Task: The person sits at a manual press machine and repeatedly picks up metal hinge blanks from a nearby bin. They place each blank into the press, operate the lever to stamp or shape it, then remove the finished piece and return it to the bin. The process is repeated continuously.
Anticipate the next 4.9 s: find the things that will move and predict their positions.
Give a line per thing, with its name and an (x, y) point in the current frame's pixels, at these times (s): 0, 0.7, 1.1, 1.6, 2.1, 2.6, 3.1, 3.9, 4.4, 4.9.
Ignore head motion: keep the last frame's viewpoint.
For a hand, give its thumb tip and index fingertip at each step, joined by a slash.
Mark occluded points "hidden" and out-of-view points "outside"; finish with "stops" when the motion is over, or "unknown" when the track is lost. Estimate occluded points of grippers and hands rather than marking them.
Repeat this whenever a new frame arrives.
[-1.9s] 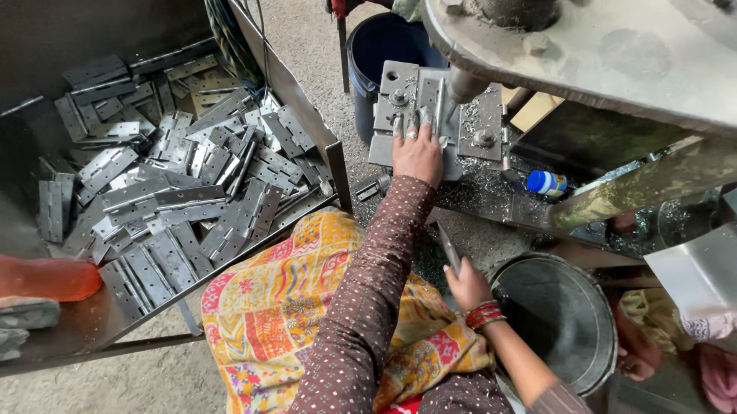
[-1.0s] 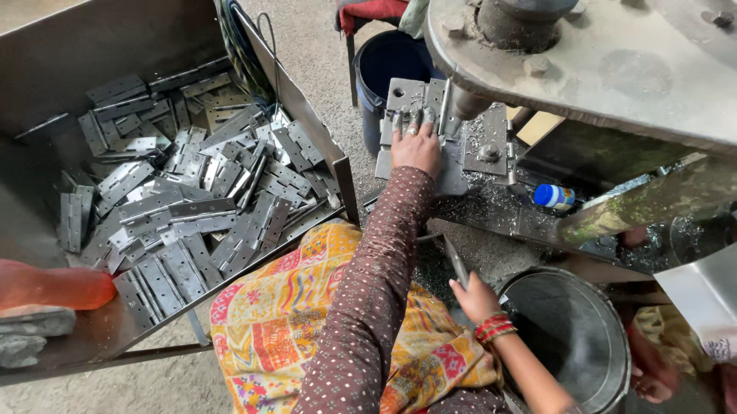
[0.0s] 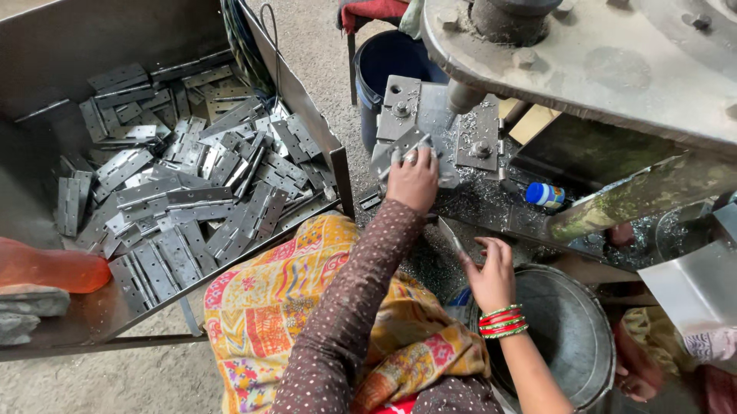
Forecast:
metal press lever handle: (451, 239) (452, 248) (444, 260) (444, 251) (442, 255) (453, 249) (453, 245) (455, 235) (446, 236) (454, 239)
steel hinge: (403, 155) (430, 154) (430, 154) (428, 128) (434, 114) (432, 106) (427, 98) stops
left hand: (436, 169)/(436, 144) (432, 179)/(421, 168) (423, 176)/(419, 168) (421, 161)/(418, 152) (430, 149)/(428, 140) (424, 143)/(422, 140) (422, 169)/(422, 156) (261, 216)/(242, 207) (265, 218)/(243, 210) (253, 216)/(248, 207)
right hand: (463, 254)/(479, 239) (452, 266)/(470, 257) (442, 275)/(456, 272) (436, 269)/(449, 267) (439, 270)/(453, 272) (449, 270)/(465, 273) (445, 270)/(456, 268) (449, 258)/(462, 255) (443, 257)/(457, 257) (448, 259)/(465, 262)

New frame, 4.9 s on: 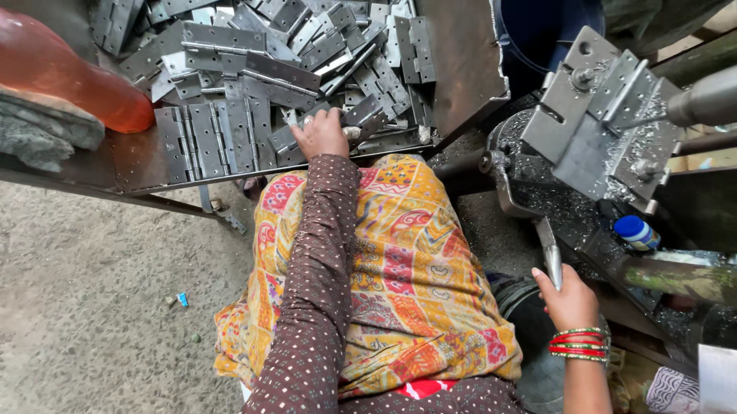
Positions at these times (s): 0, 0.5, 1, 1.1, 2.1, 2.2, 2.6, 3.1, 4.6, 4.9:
metal press lever handle: (550, 253) (549, 252) (541, 250) (539, 250) (541, 252) (538, 252) (516, 257) (525, 249) (504, 252) (527, 250)
steel hinge: (357, 121) (360, 117) (393, 134) (407, 152) (613, 167) (611, 160) (612, 156) (621, 156) (632, 112) (644, 104)
left hand: (337, 127)/(337, 115) (347, 123)/(343, 117) (382, 140)/(373, 130) (396, 147)/(389, 136) (575, 210)/(567, 175) (578, 196)/(568, 170) (584, 188)/(567, 168) (579, 187)/(568, 170) (572, 152)/(568, 145) (585, 140)/(580, 134)
right hand: (535, 271)/(547, 280) (533, 269)/(544, 269) (529, 267)/(542, 273) (527, 267)/(542, 273) (525, 272)/(544, 276) (525, 271)/(543, 272) (508, 270)/(515, 271) (513, 268)/(522, 273) (491, 267)/(503, 271) (512, 274)/(525, 280)

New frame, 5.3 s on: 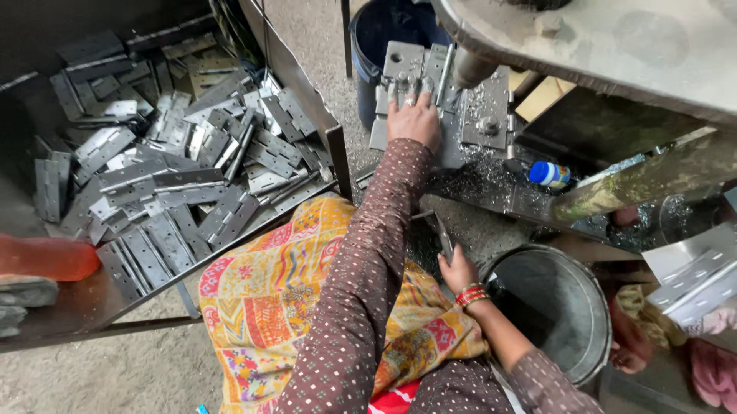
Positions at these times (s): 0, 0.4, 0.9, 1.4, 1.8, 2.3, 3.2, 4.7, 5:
metal press lever handle: (446, 240) (456, 221) (457, 223) (457, 224) (452, 230) (453, 230) (449, 235) (447, 236) (457, 223)
steel hinge: (442, 77) (443, 154) (427, 122) (425, 143) (434, 132) (435, 132) (435, 110) (441, 74) (432, 69)
left hand: (429, 119)/(429, 118) (436, 191)/(434, 166) (442, 137)/(440, 131) (431, 163)/(409, 144) (428, 158)/(426, 151) (424, 163)/(422, 150) (431, 135)/(428, 129) (433, 116)/(435, 117) (379, 161)/(379, 133)
right hand: (438, 254)/(451, 253) (464, 233)/(477, 225) (464, 235)/(474, 228) (462, 237)/(473, 229) (448, 250)/(466, 241) (449, 253)/(465, 250) (445, 252)/(460, 251) (442, 254)/(455, 254) (449, 249)/(464, 248)

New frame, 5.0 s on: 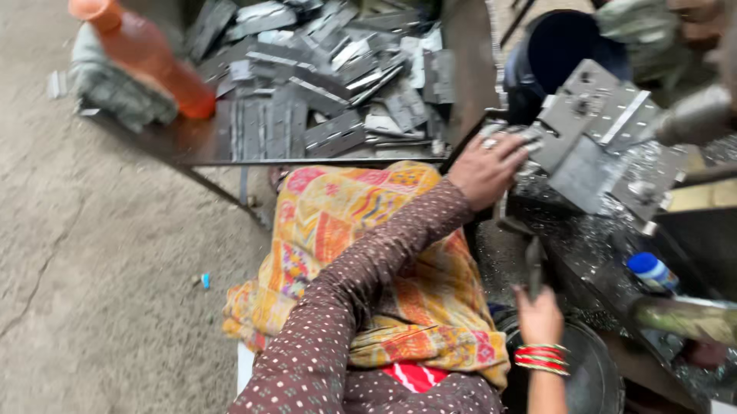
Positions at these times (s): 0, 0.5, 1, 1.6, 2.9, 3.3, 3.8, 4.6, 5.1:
metal press lever handle: (534, 267) (536, 265) (534, 266) (535, 268) (525, 265) (516, 269) (502, 272) (502, 270) (534, 271)
steel hinge: (336, 135) (324, 136) (324, 131) (551, 144) (591, 152) (584, 151) (588, 150) (622, 138) (622, 138)
left hand: (511, 171)/(531, 145) (320, 136)/(321, 129) (335, 136)/(338, 135) (547, 176)/(556, 155) (557, 178)/(555, 170) (556, 178)/(552, 169) (563, 174)/(556, 167) (530, 275)/(544, 250) (562, 219)/(586, 182)
right hand: (513, 286)/(526, 292) (519, 282)/(535, 282) (517, 283)/(532, 287) (520, 284)/(543, 283) (508, 287)/(524, 299) (502, 286)/(515, 290) (493, 281)/(506, 286) (487, 292)/(496, 292) (518, 284)/(534, 292)

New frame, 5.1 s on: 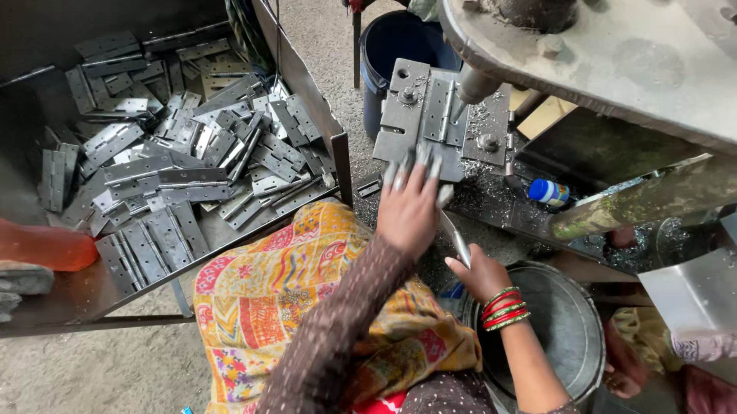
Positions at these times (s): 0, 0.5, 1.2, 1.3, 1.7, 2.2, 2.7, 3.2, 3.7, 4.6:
metal press lever handle: (456, 240) (455, 239) (449, 234) (450, 236) (451, 236) (450, 234) (455, 238) (437, 248) (445, 246) (457, 238)
steel hinge: (446, 112) (444, 94) (442, 117) (439, 152) (444, 171) (411, 142) (438, 142) (434, 142) (441, 118) (446, 97)
left hand: (435, 196)/(435, 158) (435, 122)/(434, 125) (432, 162)/(430, 166) (432, 192)/(430, 182) (440, 178)/(436, 169) (409, 151)/(392, 127) (434, 161)/(428, 153) (427, 169)/(424, 156) (435, 152)/(430, 142) (439, 136)/(436, 140)
right hand: (447, 259)/(466, 258) (447, 261)/(463, 261) (458, 252)/(471, 249) (459, 246)/(474, 239) (461, 249)/(474, 238) (457, 252)/(470, 243) (451, 257)/(471, 245) (433, 267)/(449, 265) (435, 263)/(450, 264) (452, 266)/(473, 267)

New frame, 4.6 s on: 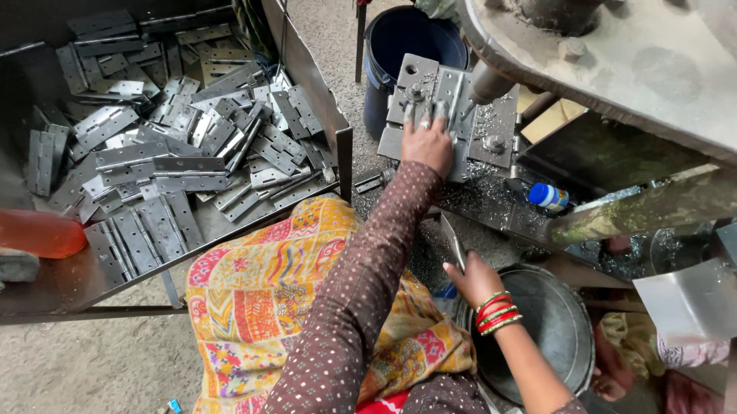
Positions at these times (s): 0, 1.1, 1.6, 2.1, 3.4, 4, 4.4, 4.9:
metal press lever handle: (454, 243) (442, 239) (469, 246) (455, 244) (442, 256) (441, 251) (441, 261) (448, 248)
steel hinge: (175, 223) (126, 232) (167, 230) (261, 187) (448, 149) (447, 125) (449, 123) (451, 118)
left hand: (445, 140)/(441, 144) (169, 218)/(119, 216) (191, 215)/(168, 201) (271, 178)/(244, 156) (441, 173)/(434, 159) (438, 159)/(436, 146) (440, 151)/(438, 142) (442, 154)/(438, 156)
right hand: (448, 270)/(468, 273) (433, 264)/(447, 266) (452, 269)/(463, 268) (447, 263)/(464, 263) (439, 272)/(453, 271) (436, 266)/(451, 267) (434, 275)/(447, 280) (443, 269)/(458, 272)

